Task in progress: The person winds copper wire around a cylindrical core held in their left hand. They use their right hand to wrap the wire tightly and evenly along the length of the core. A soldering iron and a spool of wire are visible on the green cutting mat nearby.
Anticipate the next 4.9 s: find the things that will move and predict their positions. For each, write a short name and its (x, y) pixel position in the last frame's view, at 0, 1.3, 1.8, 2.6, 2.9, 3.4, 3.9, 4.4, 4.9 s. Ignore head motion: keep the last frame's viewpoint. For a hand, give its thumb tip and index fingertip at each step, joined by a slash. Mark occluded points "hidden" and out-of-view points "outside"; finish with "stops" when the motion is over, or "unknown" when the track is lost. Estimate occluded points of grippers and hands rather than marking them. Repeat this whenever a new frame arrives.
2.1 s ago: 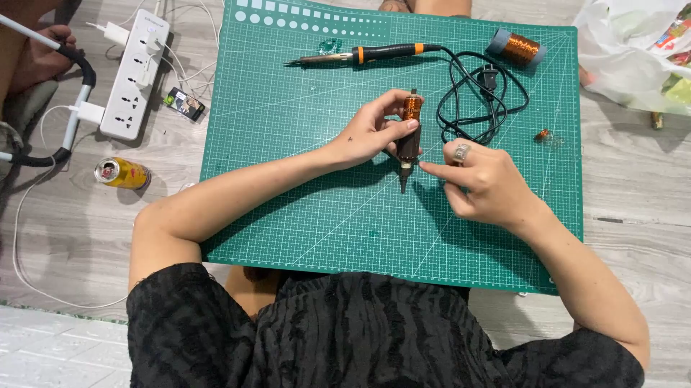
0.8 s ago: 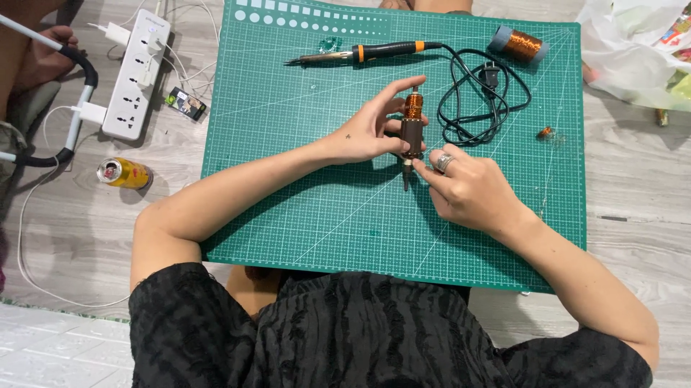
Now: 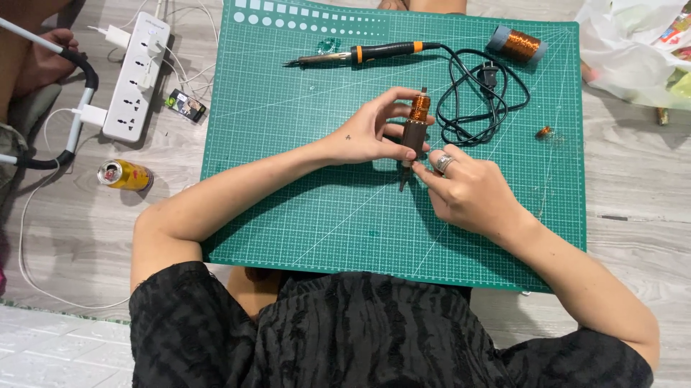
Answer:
left hand: (412, 153)/(426, 90) (408, 148)/(422, 88) (408, 151)/(424, 89) (406, 151)/(417, 73) (407, 154)/(426, 79) (409, 154)/(418, 68) (413, 148)/(416, 64) (411, 150)/(422, 71) (409, 145)/(431, 83)
right hand: (437, 168)/(423, 170) (439, 166)/(423, 166) (451, 145)/(434, 146) (426, 152)/(426, 155) (425, 150)/(424, 153) (420, 158)/(427, 156) (413, 168)/(420, 169) (415, 172)/(424, 175) (411, 166)/(424, 169)

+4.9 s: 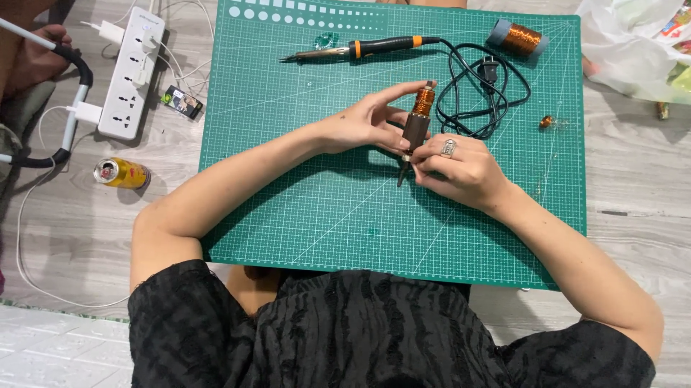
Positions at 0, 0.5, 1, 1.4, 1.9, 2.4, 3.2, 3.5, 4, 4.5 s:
left hand: (408, 143)/(431, 81) (414, 141)/(426, 105) (409, 151)/(425, 113) (410, 150)/(426, 111) (407, 147)/(426, 99) (412, 149)/(426, 72) (402, 146)/(436, 113) (401, 145)/(436, 111) (399, 148)/(432, 78) (405, 152)/(428, 76)
right hand: (410, 164)/(424, 167) (408, 166)/(422, 169) (414, 166)/(426, 174) (423, 153)/(434, 163) (422, 149)/(429, 152) (425, 152)/(431, 152) (418, 148)/(425, 153) (417, 149)/(425, 153) (422, 142)/(424, 147) (430, 141)/(423, 138)

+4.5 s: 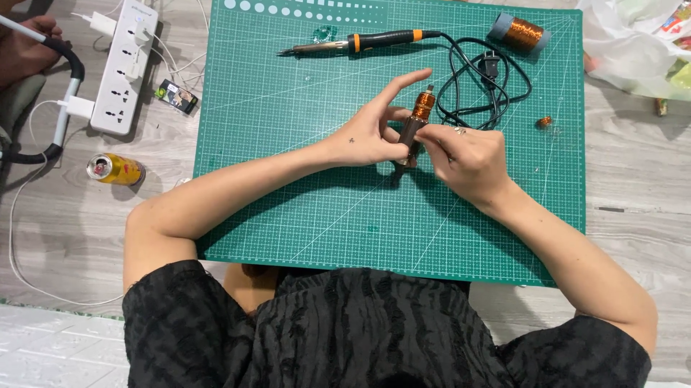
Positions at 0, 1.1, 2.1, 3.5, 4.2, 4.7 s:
left hand: (403, 147)/(427, 69) (402, 157)/(431, 104) (397, 155)/(429, 104) (413, 147)/(430, 102) (411, 122)/(424, 98) (406, 116)/(415, 93)
right hand: (429, 136)/(422, 133) (443, 120)/(437, 122) (447, 124)/(433, 128) (442, 127)/(423, 126) (434, 135)/(421, 138) (424, 150)/(413, 155)

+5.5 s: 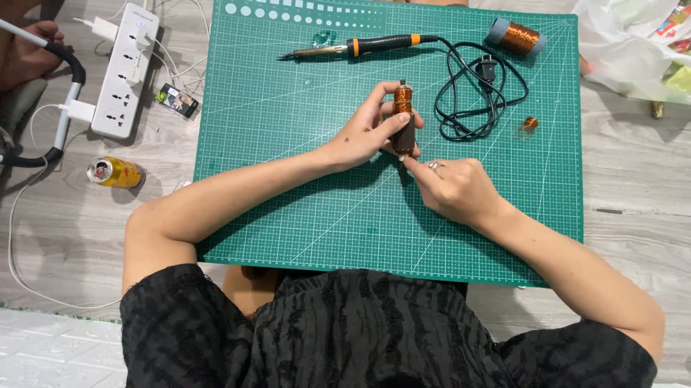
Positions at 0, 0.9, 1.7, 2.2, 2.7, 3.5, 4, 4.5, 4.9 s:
left hand: (404, 114)/(411, 90) (413, 148)/(421, 89) (418, 143)/(423, 79) (415, 141)/(420, 76) (415, 140)/(419, 75) (415, 136)/(411, 77) (404, 140)/(422, 88) (403, 146)/(426, 96) (404, 146)/(424, 95)
right hand: (422, 159)/(408, 158) (435, 154)/(415, 156) (418, 158)/(409, 161) (431, 153)/(421, 159) (437, 140)/(431, 146) (428, 145)/(417, 151) (429, 145)/(418, 152) (427, 149)/(412, 151) (431, 144)/(421, 150)

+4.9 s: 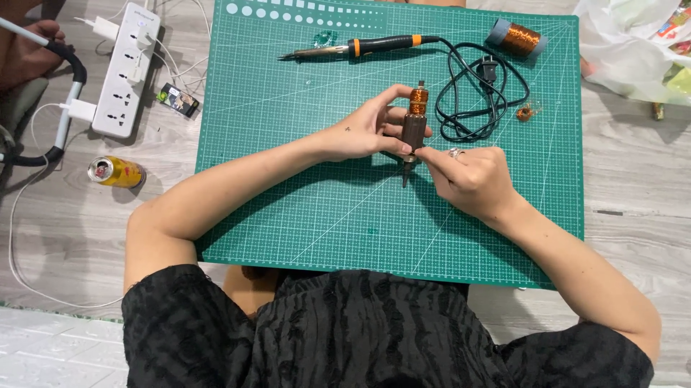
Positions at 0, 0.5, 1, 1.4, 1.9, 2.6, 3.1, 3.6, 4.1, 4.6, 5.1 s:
left hand: (405, 147)/(426, 96) (406, 147)/(424, 98) (405, 149)/(425, 94) (405, 151)/(425, 93) (407, 149)/(424, 91) (407, 150)/(425, 81) stops
right hand: (433, 145)/(422, 151) (430, 147)/(426, 147) (426, 153)/(427, 146) (424, 153)/(424, 146) (430, 153)/(426, 148) (431, 148)/(428, 148) (428, 152)/(427, 152) (427, 153)/(427, 153) (428, 164)/(421, 165) (428, 154)/(431, 156) (451, 130)/(453, 137)

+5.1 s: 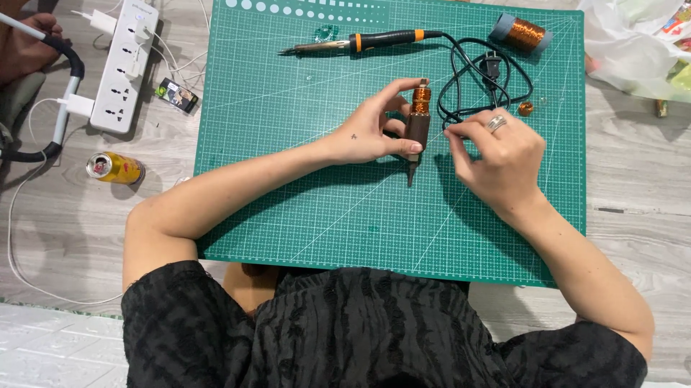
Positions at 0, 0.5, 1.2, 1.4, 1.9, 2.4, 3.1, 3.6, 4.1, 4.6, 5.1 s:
small bundle of copper wire: (526, 109) (533, 102) (532, 103) (532, 103) (532, 103) (532, 103) (532, 103) (535, 101) (538, 95) stops
left hand: (418, 146)/(424, 77) (421, 151)/(427, 82) (420, 156)/(431, 88) stops
right hand: (453, 124)/(454, 131) (442, 129)/(435, 111) (432, 152)/(425, 114) (436, 136)/(430, 124) (432, 130)/(430, 129) (433, 125)/(434, 127) (436, 120)/(434, 122) (440, 121)/(437, 123) (444, 121)/(435, 122) (442, 122)/(436, 126) (439, 129)/(432, 130)

